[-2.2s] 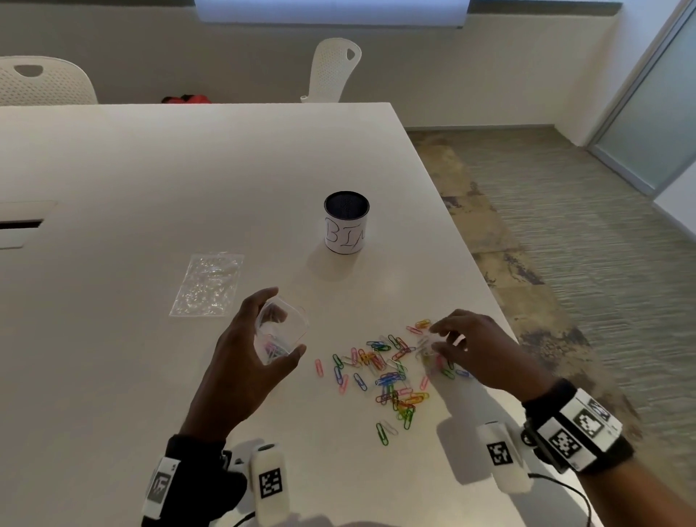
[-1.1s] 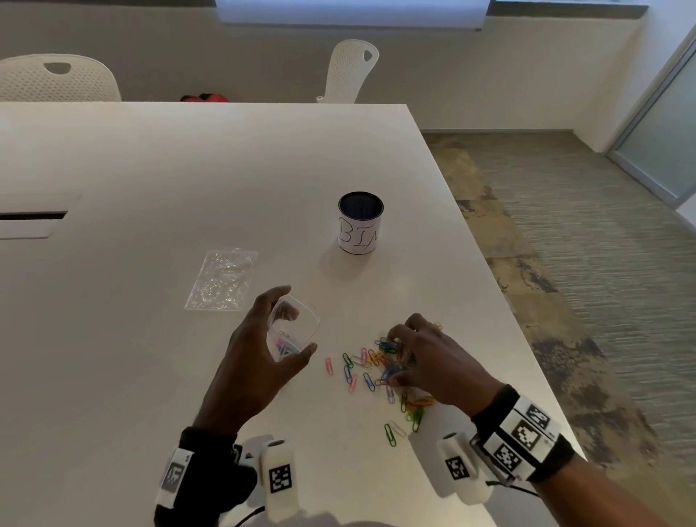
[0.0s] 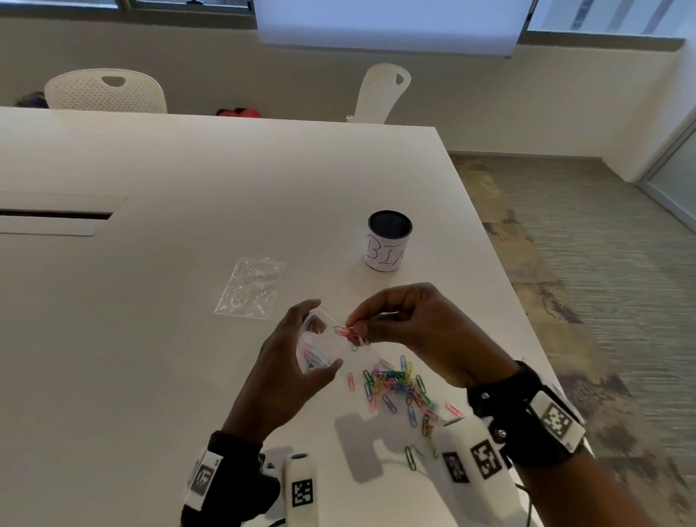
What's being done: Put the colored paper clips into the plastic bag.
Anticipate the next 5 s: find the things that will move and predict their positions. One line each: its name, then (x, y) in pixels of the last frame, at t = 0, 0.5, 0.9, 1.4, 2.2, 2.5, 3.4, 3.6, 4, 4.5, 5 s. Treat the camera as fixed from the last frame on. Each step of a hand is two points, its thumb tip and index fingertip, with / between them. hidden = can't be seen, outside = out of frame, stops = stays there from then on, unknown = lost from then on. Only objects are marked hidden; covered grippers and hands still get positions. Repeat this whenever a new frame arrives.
colored paper clips: (397, 388) (397, 388) (397, 388) (400, 402) (421, 403) (414, 395) (414, 395) (414, 395) (403, 408) (420, 395) (422, 400)
right hand: (360, 334)/(352, 323) (320, 321)/(313, 317) (388, 341)/(383, 333) (382, 392)/(376, 373) (413, 375)/(406, 372) (409, 354)/(405, 346) (354, 313)/(352, 304) (372, 329)/(370, 325) (361, 409)/(350, 393) (399, 391)/(391, 365) (405, 406)/(393, 371)

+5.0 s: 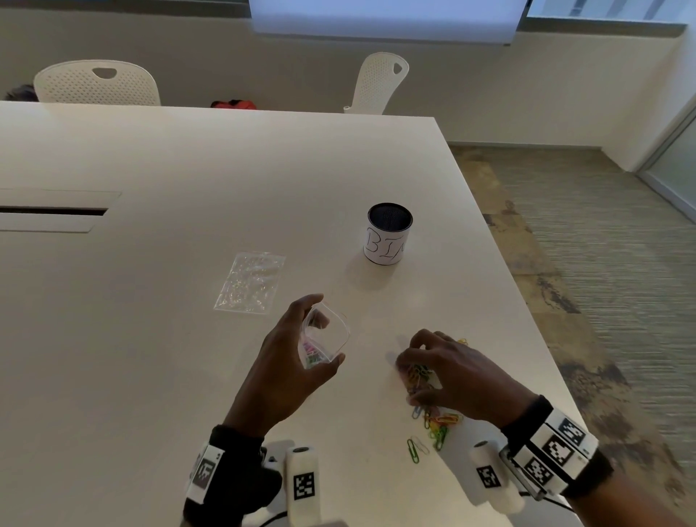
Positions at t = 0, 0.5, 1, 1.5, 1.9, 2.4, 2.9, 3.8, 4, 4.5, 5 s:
colored paper clips: (425, 393) (432, 406) (432, 400) (314, 353) (431, 396) (431, 396) (431, 396) (407, 379) (408, 377) (405, 371) (312, 347)
right hand: (408, 399)/(396, 365) (411, 370)/(405, 366) (412, 341)/(406, 332) (327, 328)/(316, 322) (381, 303)/(373, 298) (471, 358)/(448, 345) (501, 397)/(492, 386) (411, 378)/(408, 373) (416, 369)/(417, 369) (412, 333)/(408, 325) (322, 324)/(313, 324)

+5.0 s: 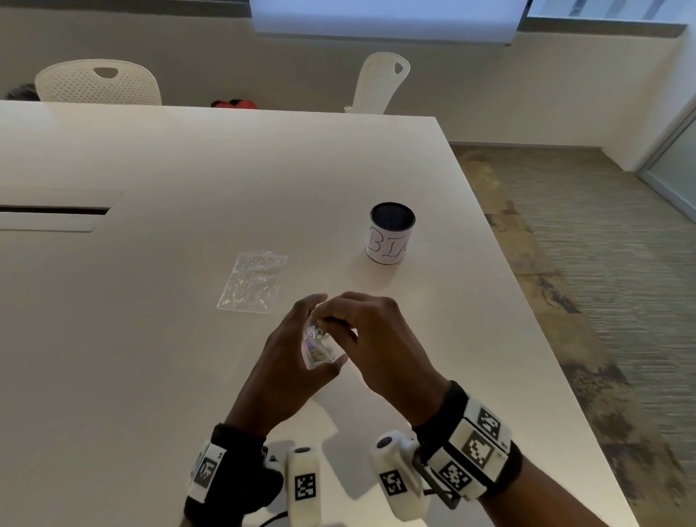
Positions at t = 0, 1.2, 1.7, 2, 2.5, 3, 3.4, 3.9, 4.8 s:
right hand: (325, 323)/(316, 322) (400, 384)/(390, 382) (427, 363)/(420, 357) (394, 332)/(390, 322) (335, 319)/(325, 318) (416, 345)/(397, 338) (433, 417)/(426, 374) (416, 441)/(430, 390) (390, 408)/(396, 357)

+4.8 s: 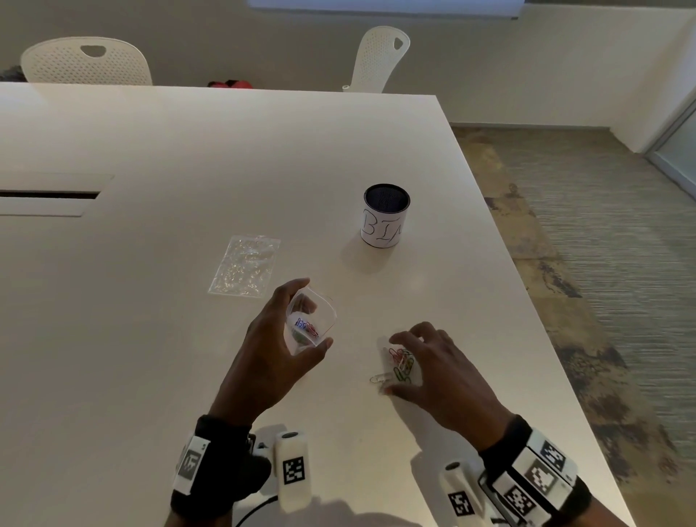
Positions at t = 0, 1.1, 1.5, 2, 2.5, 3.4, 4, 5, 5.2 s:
right hand: (381, 391)/(388, 341) (409, 369)/(402, 372) (408, 338)/(404, 327) (323, 309)/(317, 300) (323, 297)/(313, 280) (394, 373)/(391, 376) (402, 375)/(392, 373) (320, 308)/(314, 300) (329, 302)/(320, 293)

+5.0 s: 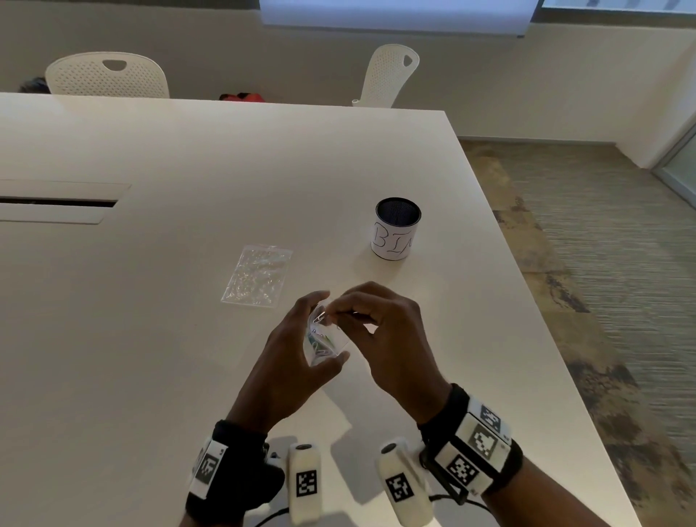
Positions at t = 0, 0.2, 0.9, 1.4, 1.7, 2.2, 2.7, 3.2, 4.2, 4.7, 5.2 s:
right hand: (335, 320)/(329, 312) (343, 314)/(335, 305) (423, 410)/(415, 400) (416, 378)/(418, 385) (416, 372)/(417, 380) (398, 384)/(391, 380) (383, 325)/(379, 322) (388, 387)/(372, 349) (404, 403)/(401, 404) (356, 314)/(365, 315) (325, 333)/(336, 316)

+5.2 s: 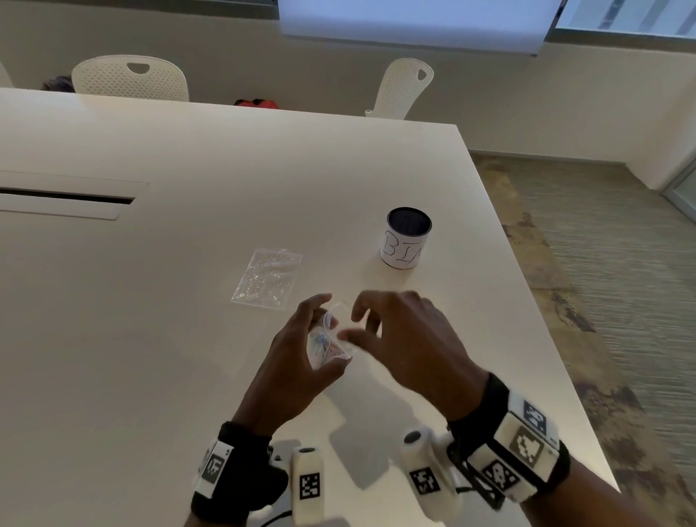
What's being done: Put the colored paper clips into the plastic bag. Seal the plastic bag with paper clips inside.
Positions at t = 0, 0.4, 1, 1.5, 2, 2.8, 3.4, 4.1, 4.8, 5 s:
clear zip plastic bag: (331, 337) (331, 344) (352, 335) (370, 326) (385, 381) (385, 379) (385, 380) (387, 371) (387, 361) (385, 363)
colored paper clips: (323, 344) (326, 355) (358, 351) (366, 336) (385, 400) (384, 399) (384, 397) (385, 384) (385, 377) (384, 378)
left hand: (347, 360)/(329, 297) (336, 345)/(321, 294) (317, 320)/(320, 317) (350, 308)/(345, 296) (357, 346)/(359, 326) (385, 345)/(385, 340) (388, 350)/(387, 342) (378, 346)/(372, 344) (368, 342)/(365, 340) (372, 339)/(374, 333)
right hand: (335, 337)/(347, 320) (345, 335)/(349, 341) (364, 309)/(359, 311) (414, 313)/(408, 309) (419, 349)/(418, 338) (406, 346)/(406, 348) (397, 348)/(397, 347) (411, 346)/(422, 350) (416, 341)/(418, 333) (406, 335)/(409, 336)

